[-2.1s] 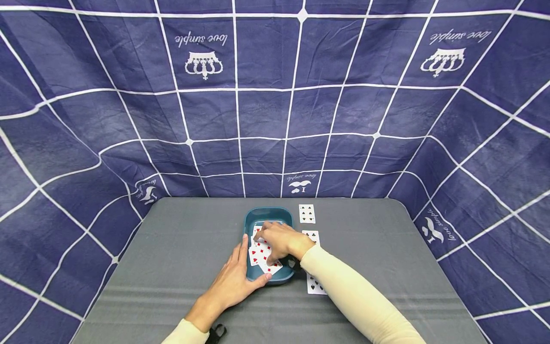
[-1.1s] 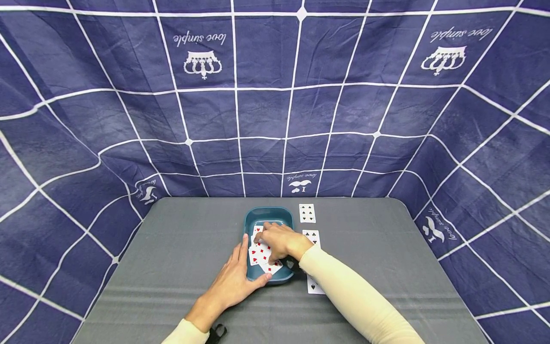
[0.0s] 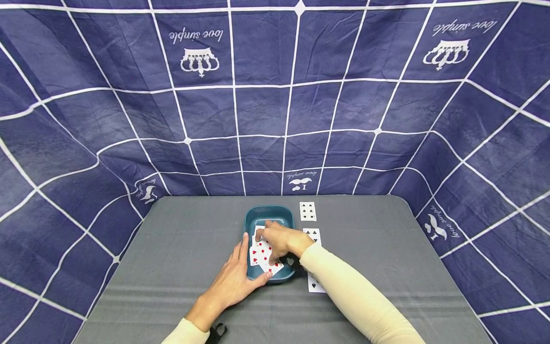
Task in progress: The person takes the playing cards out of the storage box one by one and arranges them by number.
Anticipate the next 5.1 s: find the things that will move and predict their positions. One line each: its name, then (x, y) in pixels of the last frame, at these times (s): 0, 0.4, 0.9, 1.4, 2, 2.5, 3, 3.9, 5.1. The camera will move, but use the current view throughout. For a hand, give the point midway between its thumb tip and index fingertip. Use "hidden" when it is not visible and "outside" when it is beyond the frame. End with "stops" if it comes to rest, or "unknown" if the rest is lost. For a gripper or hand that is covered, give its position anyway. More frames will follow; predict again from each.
six of diamonds playing card: (265, 252) (265, 252) (264, 250) (265, 250) (270, 242) (278, 232) (297, 221) (326, 213) (331, 212)
right hand: (259, 257) (261, 256) (259, 254) (261, 255) (261, 248) (272, 236) (295, 228) (326, 219) (331, 219)

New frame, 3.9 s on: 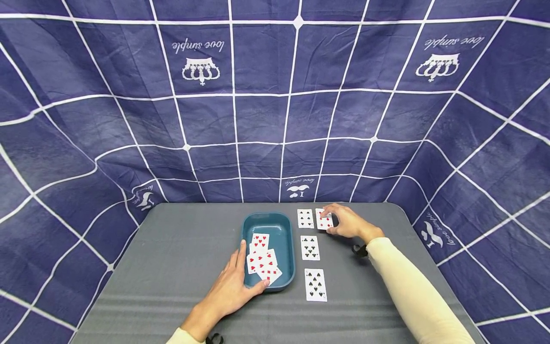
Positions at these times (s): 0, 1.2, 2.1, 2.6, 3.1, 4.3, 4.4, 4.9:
right hand: (323, 226) (328, 226) (325, 219) (314, 219) (295, 224) (253, 260) (253, 262) (255, 266)

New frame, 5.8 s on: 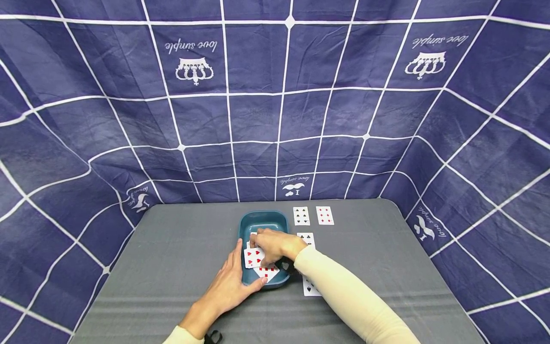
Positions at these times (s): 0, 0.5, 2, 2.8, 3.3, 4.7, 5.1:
six of hearts playing card: (257, 257) (257, 252) (263, 235) (270, 232) (276, 230) (308, 222) (319, 220)
right hand: (253, 260) (253, 257) (254, 238) (261, 235) (267, 235) (301, 224) (313, 222)

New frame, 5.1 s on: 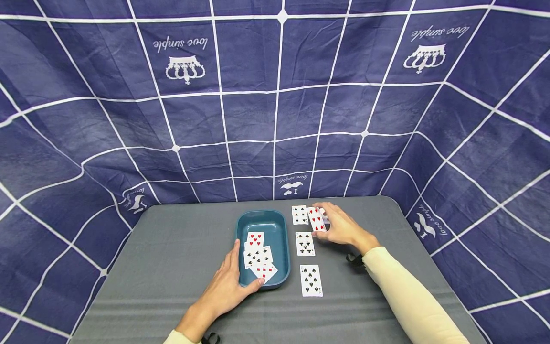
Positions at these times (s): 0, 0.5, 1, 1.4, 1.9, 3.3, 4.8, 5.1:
six of hearts playing card: (317, 220) (329, 219) (340, 216) (347, 213) (346, 213) (345, 214) hidden (345, 214)
right hand: (311, 222) (323, 221) (335, 218) (342, 217) (342, 216) (342, 216) (318, 211) (309, 214)

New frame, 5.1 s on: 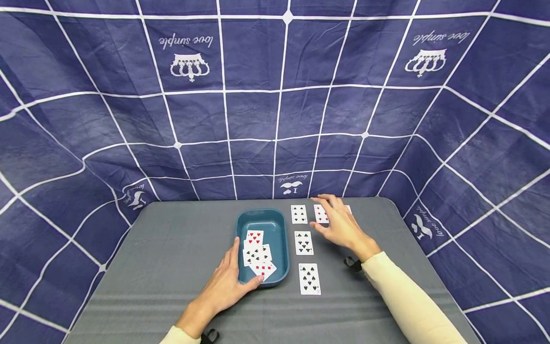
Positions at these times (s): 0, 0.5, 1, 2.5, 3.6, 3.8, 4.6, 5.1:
seven of spades playing card: (257, 255) (257, 255) (257, 255) (255, 257) (253, 255) (254, 253) (259, 248) (261, 243)
right hand: (309, 213) (290, 218) (264, 231) (248, 260) (245, 258) (244, 256) (249, 250) (250, 246)

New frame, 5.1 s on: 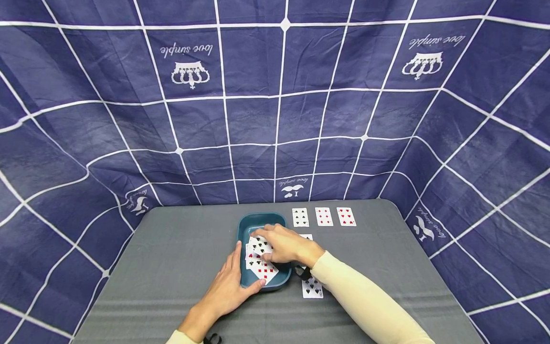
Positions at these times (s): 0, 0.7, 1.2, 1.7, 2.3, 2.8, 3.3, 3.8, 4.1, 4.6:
seven of spades playing card: (262, 247) (268, 242) (279, 238) (292, 238) (306, 244) (320, 243) (327, 242) stops
right hand: (252, 249) (258, 243) (267, 240) (283, 241) (298, 247) (313, 245) (319, 245) (323, 249) stops

